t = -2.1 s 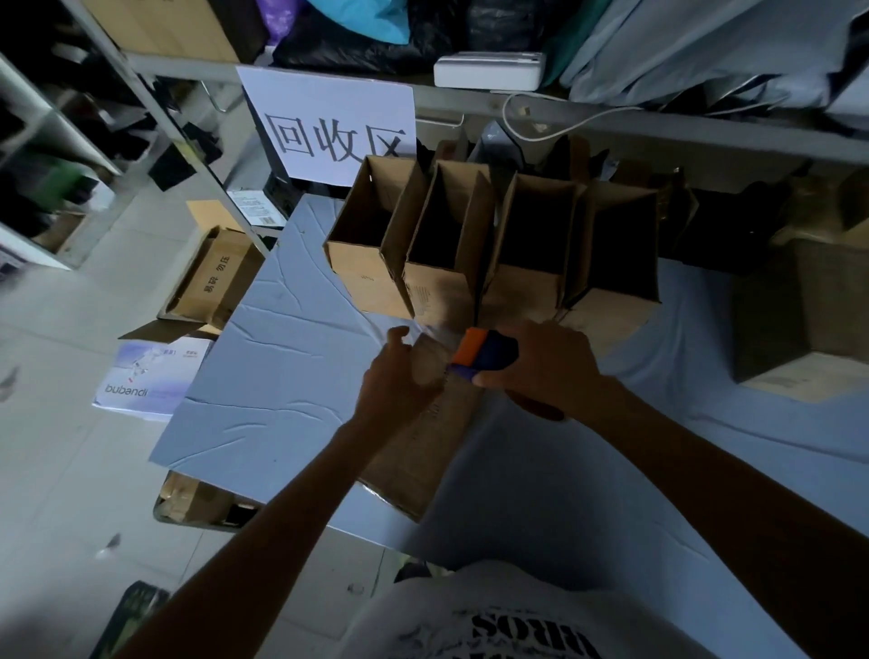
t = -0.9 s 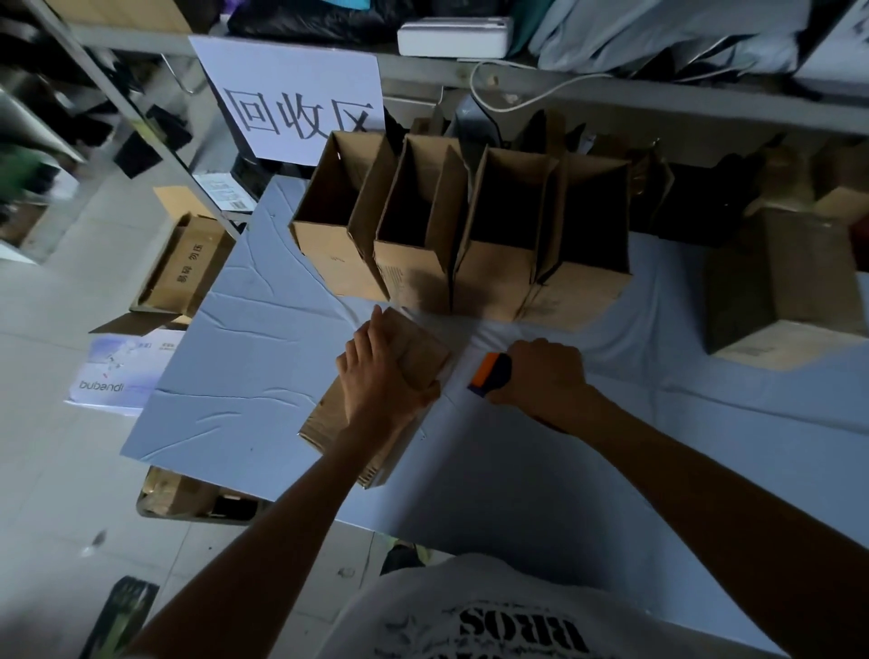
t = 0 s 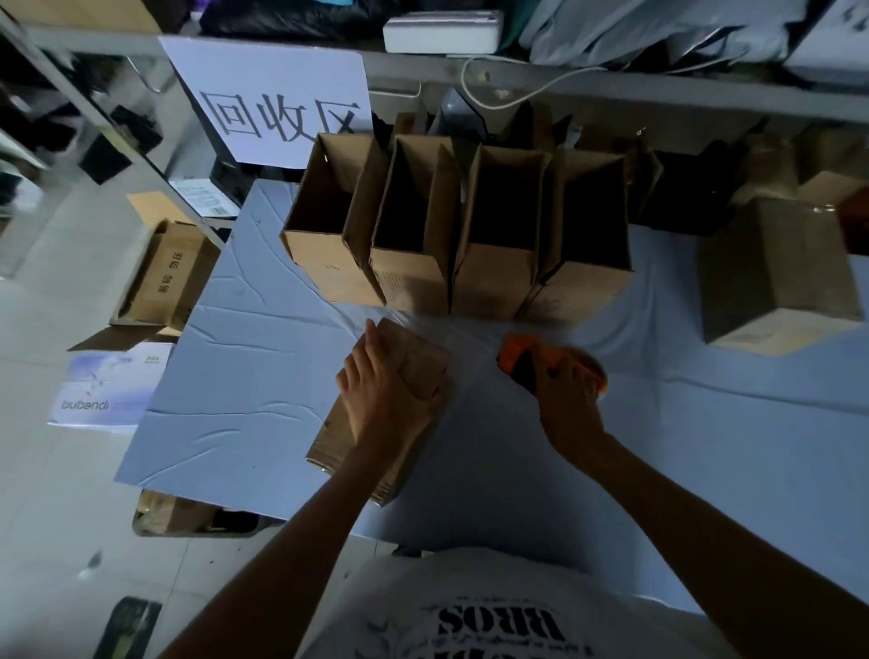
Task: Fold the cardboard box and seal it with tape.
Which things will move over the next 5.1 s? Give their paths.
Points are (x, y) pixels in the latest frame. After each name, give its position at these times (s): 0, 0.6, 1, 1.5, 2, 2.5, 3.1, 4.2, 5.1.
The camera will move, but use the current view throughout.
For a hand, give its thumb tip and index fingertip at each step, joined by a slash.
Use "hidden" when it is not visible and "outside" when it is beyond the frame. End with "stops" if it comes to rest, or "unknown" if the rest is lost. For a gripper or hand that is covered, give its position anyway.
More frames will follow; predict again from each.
small brown cardboard box: (382, 413) (393, 404) (444, 373) (457, 376) (458, 373) (457, 367) (458, 367) (460, 369) (474, 371)
orange and blue tape dispenser: (546, 364) (557, 404) (557, 413) stops
left hand: (447, 384)/(370, 320) (464, 383)/(373, 315) (433, 368)/(389, 320) (419, 378)/(408, 356) (423, 365)/(413, 338) (409, 343)/(409, 326) (410, 331)/(407, 334) (414, 317)/(402, 329) (458, 409)/(438, 360)
right hand: (551, 390)/(547, 339) (489, 402)/(524, 353) (493, 353)/(497, 338) (478, 378)/(483, 347) (467, 373)/(487, 324) (468, 350)/(482, 322) (469, 335)/(478, 332) (480, 331)/(487, 328) (513, 402)/(535, 355)

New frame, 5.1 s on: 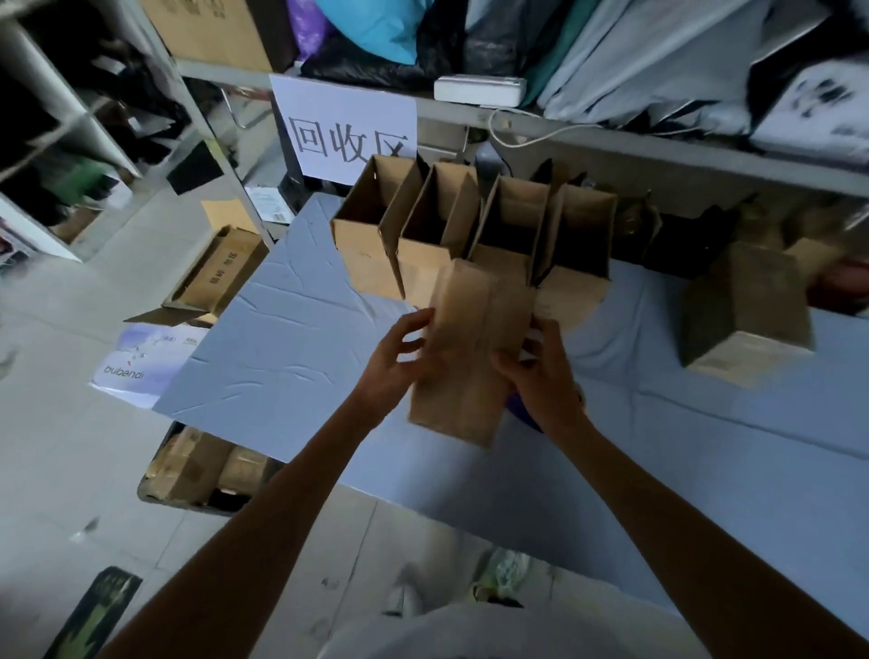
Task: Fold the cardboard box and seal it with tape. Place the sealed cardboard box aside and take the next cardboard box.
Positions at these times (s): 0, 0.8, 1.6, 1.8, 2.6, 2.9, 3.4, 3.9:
small brown cardboard box: (471, 353) (664, 335) (645, 298) (649, 295) (666, 282) stops
small brown cardboard box: (576, 253) (576, 253) (576, 253) (576, 253) (588, 253) (562, 297) (449, 328) (424, 373)
left hand: (447, 342)/(438, 311) (705, 319)/(674, 292) (679, 289)/(652, 257) (684, 271)/(672, 250) (622, 270)/(604, 271) (535, 307)/(541, 302) (390, 310)/(382, 280) (371, 365)/(365, 326)
right hand: (494, 352)/(516, 318) (737, 330)/(760, 323) (696, 291)/(716, 277) (696, 284)/(718, 271) (708, 230)/(704, 244) (626, 266)/(632, 258) (523, 330)/(530, 329) (476, 381)/(493, 367)

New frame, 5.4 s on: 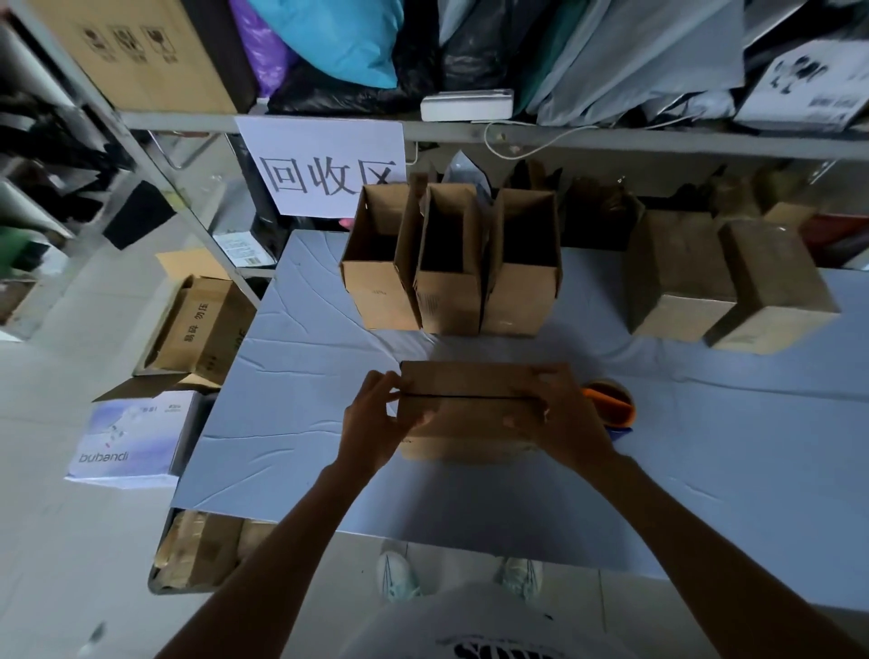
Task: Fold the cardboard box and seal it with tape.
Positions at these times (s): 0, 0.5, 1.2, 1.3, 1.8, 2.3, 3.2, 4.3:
orange and blue tape dispenser: (606, 409) (606, 409) (584, 408) (582, 407) (649, 322) (577, 361) (570, 364) (592, 377)
small brown cardboard box: (468, 409) (469, 409) (471, 410) (471, 410) (554, 405) (561, 410) (572, 412) (572, 412)
left hand: (434, 415)/(413, 390) (416, 380)/(399, 371) (422, 378)/(406, 372) (422, 381)/(404, 375) (500, 377)/(480, 372) (504, 373)/(478, 359) (507, 366)/(515, 366) (462, 377)/(462, 380)
right hand: (507, 414)/(513, 382) (504, 396)/(527, 400) (585, 441)/(595, 400) (590, 424)/(588, 404) (666, 341)/(668, 322) (597, 397)/(605, 363) (570, 396)/(573, 346) (605, 401)/(607, 364)

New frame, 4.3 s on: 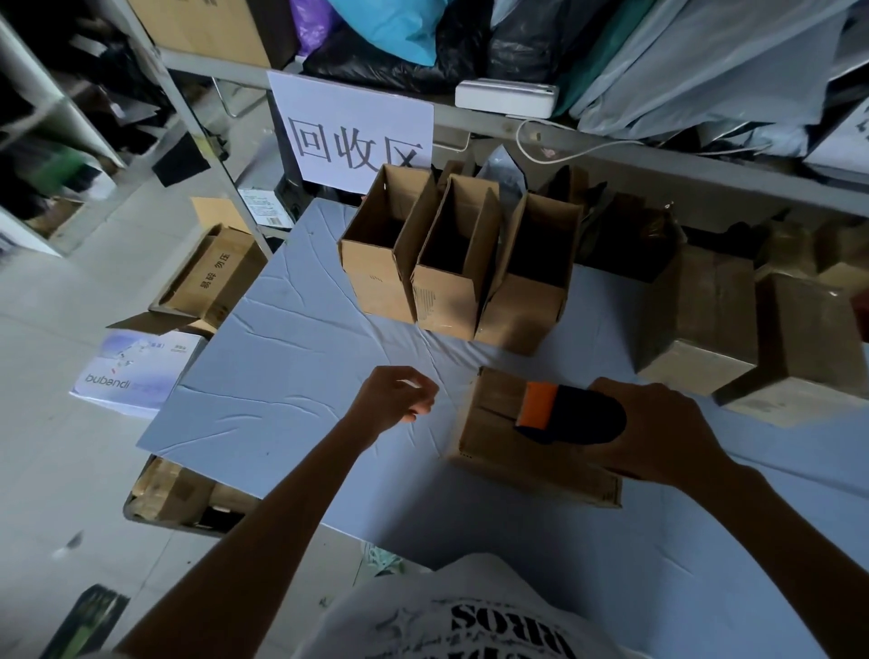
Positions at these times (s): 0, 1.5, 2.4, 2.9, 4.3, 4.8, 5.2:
orange and blue tape dispenser: (570, 416) (543, 416) (515, 405) (565, 428) (591, 426) (617, 434) (577, 427)
small brown cardboard box: (536, 446) (532, 449) (490, 434) (490, 426) (455, 394) stops
left hand: (434, 385)/(435, 388) (460, 397)/(456, 388) (429, 388)/(429, 376) (435, 381)/(429, 375) (480, 391)/(469, 384) (504, 401)/(470, 388) (486, 399)/(473, 389)
right hand: (575, 445)/(588, 406) (522, 444)/(548, 389) (498, 423)/(518, 380) (553, 454)/(561, 403) (565, 448)/(576, 385) (600, 463)/(597, 402) (549, 447)/(563, 416)

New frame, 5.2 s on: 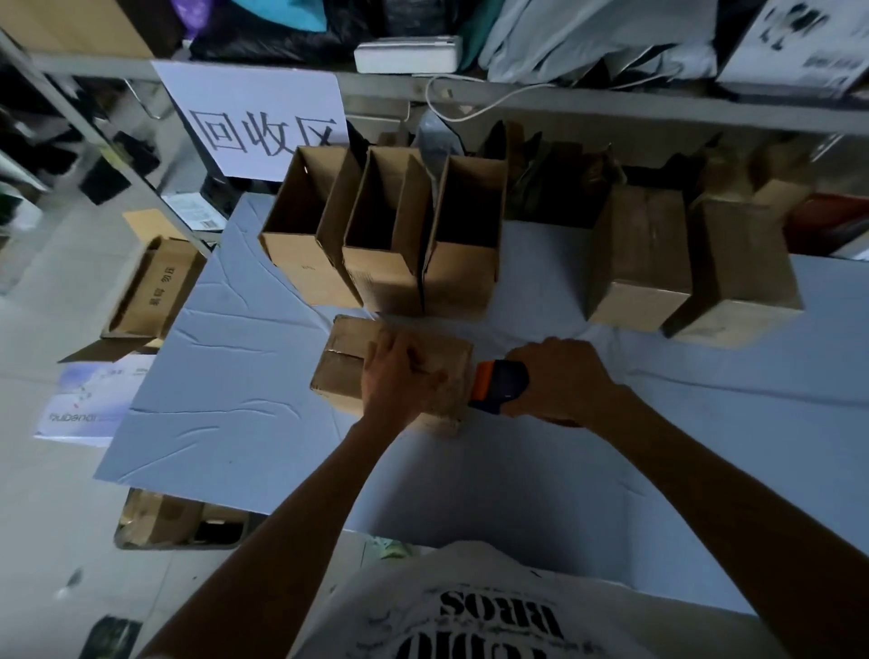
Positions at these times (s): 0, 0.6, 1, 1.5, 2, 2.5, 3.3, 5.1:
orange and blue tape dispenser: (505, 385) (524, 401) (547, 371) (525, 386) (517, 395) (517, 395) (517, 395) hidden
small brown cardboard box: (394, 374) (389, 371) (390, 372) (395, 372) (410, 372) (409, 375) (414, 375) (384, 423)
left hand: (434, 371)/(419, 363) (442, 372)/(420, 363) (442, 371)/(421, 363) (433, 381)/(417, 362) (337, 332)/(319, 315) (341, 340)/(332, 349) (339, 366)/(337, 364) (444, 428)/(408, 358)
right hand: (498, 407)/(510, 375) (507, 382)/(511, 369) (541, 391)/(530, 341) (522, 389)/(522, 367) (469, 364)/(472, 376) (443, 361)/(466, 389) (448, 362)/(475, 389) unknown

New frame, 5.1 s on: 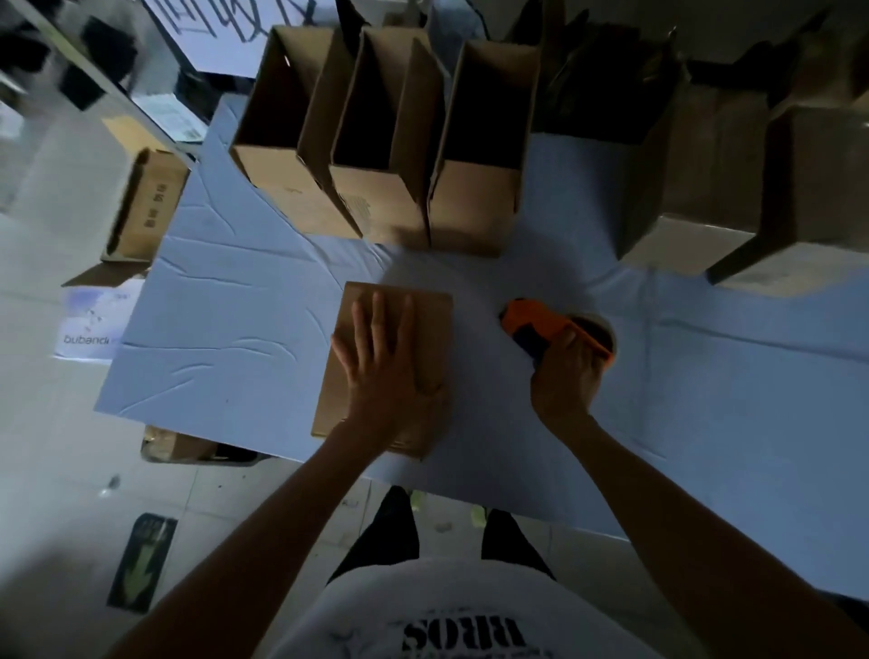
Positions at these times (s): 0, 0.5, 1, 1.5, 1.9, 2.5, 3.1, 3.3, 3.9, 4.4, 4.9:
orange and blue tape dispenser: hidden (524, 314) (503, 321) (485, 317) (490, 307) (525, 308) (569, 315) (565, 315) (559, 314) (553, 320) (550, 328)
left hand: (446, 381)/(407, 302) (445, 324)/(418, 249) (444, 308)/(454, 298) (435, 295)/(448, 294) (432, 290)/(439, 286) (443, 277)/(448, 284) (426, 288)/(437, 287) (433, 287)/(440, 283) (439, 287)/(437, 277) (442, 292)/(427, 241) (449, 321)/(381, 263)

